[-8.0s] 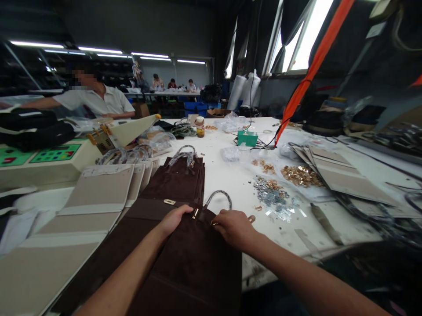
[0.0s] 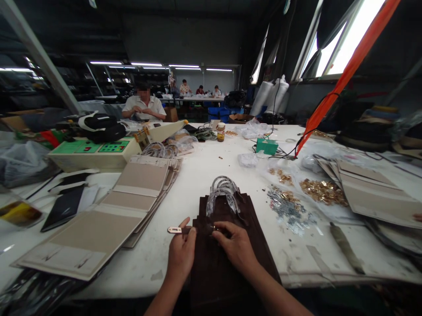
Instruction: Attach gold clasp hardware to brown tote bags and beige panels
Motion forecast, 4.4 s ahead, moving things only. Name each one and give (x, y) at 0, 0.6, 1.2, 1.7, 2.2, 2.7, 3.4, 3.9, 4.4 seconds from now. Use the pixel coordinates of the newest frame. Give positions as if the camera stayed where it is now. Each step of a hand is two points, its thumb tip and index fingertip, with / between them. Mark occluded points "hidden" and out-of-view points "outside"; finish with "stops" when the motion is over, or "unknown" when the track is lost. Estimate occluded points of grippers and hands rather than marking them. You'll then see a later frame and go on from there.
brown tote bag panel: (223, 261) (223, 270) (230, 263) (228, 238) (229, 241) (230, 244) (229, 253) (232, 256) (233, 258)
gold strap loop clasp: (213, 227) (204, 233) (205, 233) hidden hidden hidden hidden hidden hidden
gold strap loop clasp: hidden hidden hidden hidden (293, 203) (269, 219) (247, 217) (255, 222) (250, 219)
left hand: (193, 227)/(189, 219) (192, 230)/(196, 228) (192, 233)/(194, 227) unknown
right hand: (214, 232)/(212, 226) (205, 237)/(204, 232) (205, 240)/(201, 232) (246, 211)/(241, 210) (295, 203)/(295, 203) (277, 217)/(272, 218) (251, 222)/(247, 215) (260, 225)/(253, 221) (257, 225)/(251, 219)

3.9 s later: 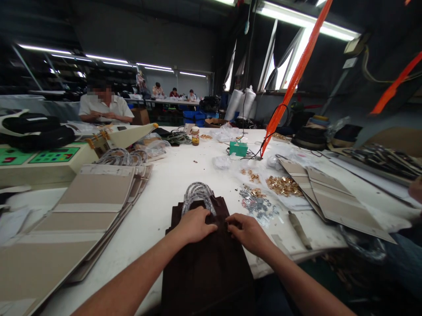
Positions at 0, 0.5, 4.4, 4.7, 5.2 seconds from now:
right hand: (231, 227)/(225, 224) (228, 227)/(222, 223) (266, 207)/(267, 210) (269, 212)/(264, 212) (270, 205)/(264, 203)

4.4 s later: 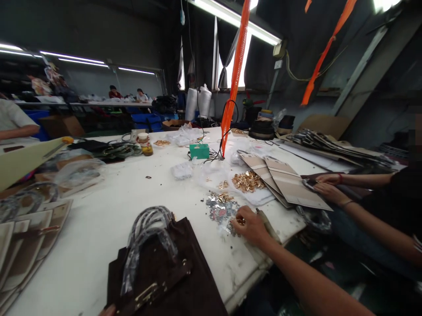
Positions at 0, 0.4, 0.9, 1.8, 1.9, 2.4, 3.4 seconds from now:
gold turn-lock clasp: hidden hidden (234, 221) outside outside (161, 306) (159, 307)
right hand: (235, 219)/(237, 222) (239, 224)/(235, 225) (237, 224)/(231, 221) outside (172, 315)/(162, 315) (169, 306)/(161, 309) (163, 303)/(161, 305)

